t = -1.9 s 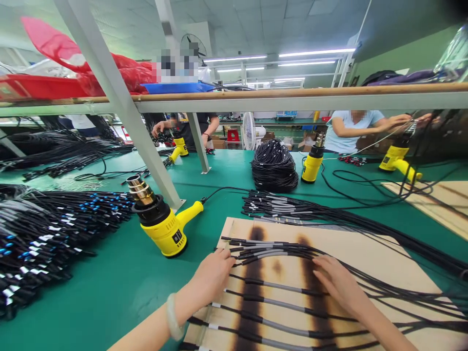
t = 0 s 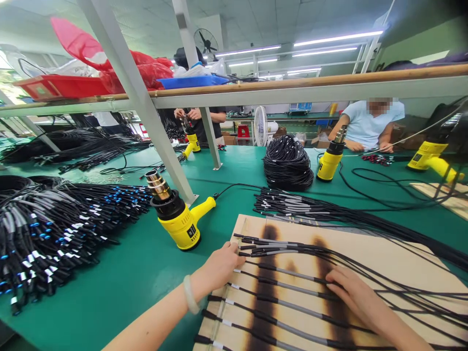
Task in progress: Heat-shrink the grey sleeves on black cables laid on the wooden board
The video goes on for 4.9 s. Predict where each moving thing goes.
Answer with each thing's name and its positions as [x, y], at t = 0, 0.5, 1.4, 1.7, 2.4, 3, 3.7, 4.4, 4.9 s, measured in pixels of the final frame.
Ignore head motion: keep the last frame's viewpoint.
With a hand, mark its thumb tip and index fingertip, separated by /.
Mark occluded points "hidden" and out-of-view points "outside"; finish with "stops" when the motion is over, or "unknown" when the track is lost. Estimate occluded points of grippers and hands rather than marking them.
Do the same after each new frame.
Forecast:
black cable with grey sleeve: [284, 251] [284, 251] [290, 243] [290, 246] [292, 250] [288, 252] [289, 250] [288, 261] [291, 260]
left hand: [234, 263]/[240, 271] [234, 259]/[245, 256] [251, 248]/[261, 240] [247, 241]/[251, 243] [243, 234]/[254, 223] [248, 251]/[250, 252] [243, 241]/[248, 244] unknown
right hand: [329, 284]/[328, 288] [334, 279]/[329, 272] [313, 252]/[306, 249] [315, 254]/[308, 257] [318, 257]/[313, 259] [317, 258]/[311, 258] [318, 259]/[315, 263] [314, 265]/[311, 270] [327, 267]/[326, 272]

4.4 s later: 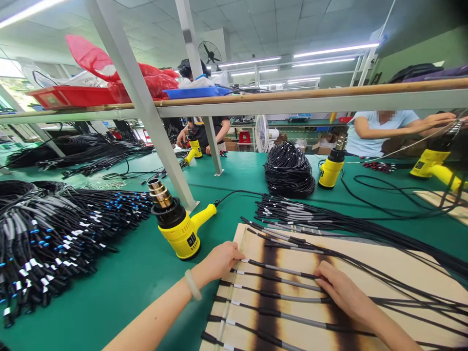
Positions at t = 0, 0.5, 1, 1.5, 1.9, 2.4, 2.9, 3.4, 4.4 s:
black cable with grey sleeve: hidden hidden [296, 246] [299, 244] [294, 242] [289, 241] [289, 257] [288, 259] [296, 258]
right hand: [319, 278]/[316, 283] [333, 280]/[331, 285] [337, 268]/[335, 272] [335, 251]/[329, 252] [324, 249]/[320, 249] [315, 250]/[313, 255] [320, 267]/[317, 269] [317, 269]/[314, 270] [335, 264]/[330, 261]

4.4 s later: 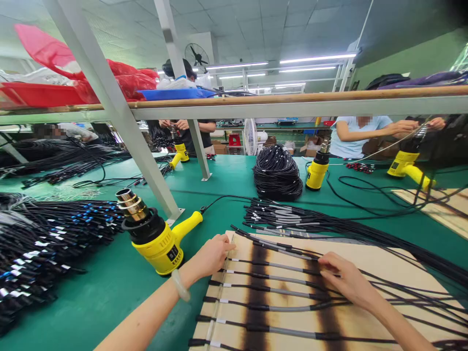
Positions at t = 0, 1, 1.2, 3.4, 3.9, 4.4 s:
left hand: [225, 252]/[233, 256] [244, 239]/[247, 244] [242, 242]/[243, 248] [227, 251]/[233, 257] [234, 234]/[242, 236] [242, 224]/[248, 227]
right hand: [324, 271]/[319, 267] [320, 261]/[316, 263] [316, 260]/[314, 264] [320, 263]/[318, 268] [317, 252]/[306, 253] [307, 237]/[301, 228]

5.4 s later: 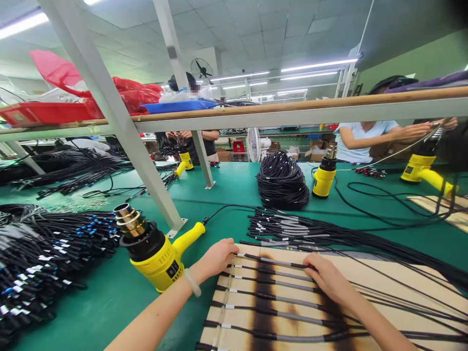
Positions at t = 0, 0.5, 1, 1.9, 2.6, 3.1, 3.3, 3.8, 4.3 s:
black cable with grey sleeve: [283, 263] [285, 264] [290, 265] [293, 267] stops
left hand: [233, 253]/[237, 259] [233, 257]/[238, 263] [230, 259]/[235, 266] [228, 261]/[228, 244] [224, 263]/[220, 248] [223, 270]/[218, 252] [223, 277]/[221, 257] [221, 279]/[217, 258] [221, 291]/[221, 266]
right hand: [308, 268]/[306, 271] [310, 268]/[307, 270] [322, 269]/[320, 274] [321, 271]/[319, 277] [322, 274]/[319, 274] [321, 285]/[319, 281] [320, 287]/[319, 282] [316, 287]/[316, 283] [307, 296]/[304, 298]

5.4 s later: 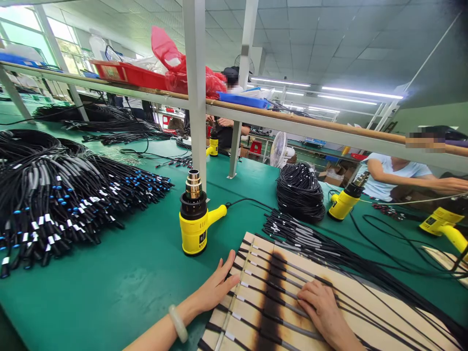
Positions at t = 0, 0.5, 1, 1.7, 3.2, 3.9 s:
left hand: [239, 275]/[236, 252] [233, 283]/[229, 258] [226, 301]/[226, 271] [220, 321]/[221, 281] outside/[210, 308] outside/[208, 321]
right hand: [299, 300]/[297, 303] [298, 303]/[294, 297] [288, 325]/[286, 326] [287, 340]/[282, 339] outside outside

